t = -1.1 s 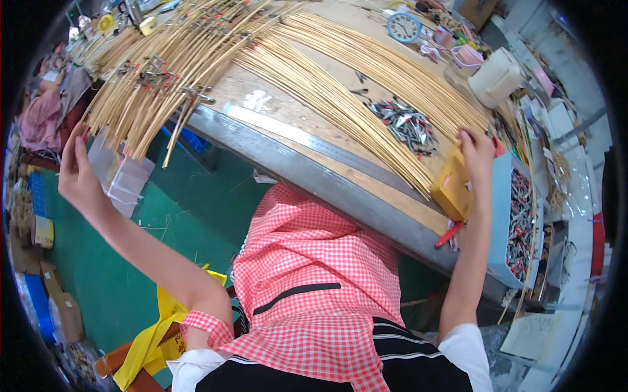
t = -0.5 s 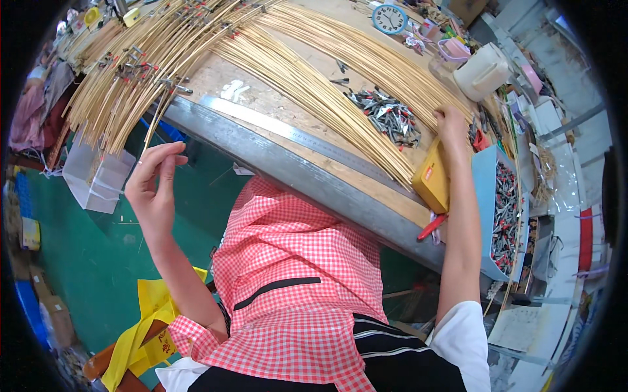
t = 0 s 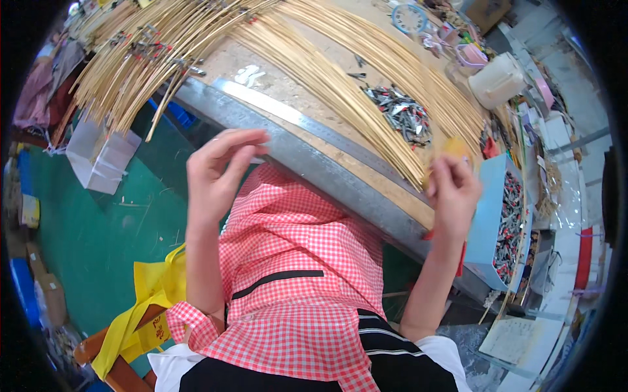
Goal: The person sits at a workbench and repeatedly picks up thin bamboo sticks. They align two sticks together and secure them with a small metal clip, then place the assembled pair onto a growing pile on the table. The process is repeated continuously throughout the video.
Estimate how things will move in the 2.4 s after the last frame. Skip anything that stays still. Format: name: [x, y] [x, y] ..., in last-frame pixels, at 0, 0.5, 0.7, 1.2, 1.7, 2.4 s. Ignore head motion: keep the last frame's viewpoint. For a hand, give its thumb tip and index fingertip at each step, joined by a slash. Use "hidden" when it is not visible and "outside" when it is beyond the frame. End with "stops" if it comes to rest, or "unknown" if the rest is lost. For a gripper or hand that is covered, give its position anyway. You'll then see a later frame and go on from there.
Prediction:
thin bamboo stick: [430, 88] [199, 110] [198, 110] [197, 112] [197, 116] [213, 121]
thin bamboo stick: [434, 88] [216, 105] [250, 97] [199, 111] [199, 116] [215, 121]
left hand: [253, 148]/[262, 135] [232, 139]/[240, 135] [237, 136]/[246, 132] [236, 139]/[245, 136] [233, 141]/[240, 134] [248, 147]/[255, 144]
right hand: [436, 162]/[432, 159] [321, 223]/[316, 221] [340, 212]/[337, 203] [336, 223]/[329, 207] [387, 148]/[388, 143] [432, 189]/[432, 189]

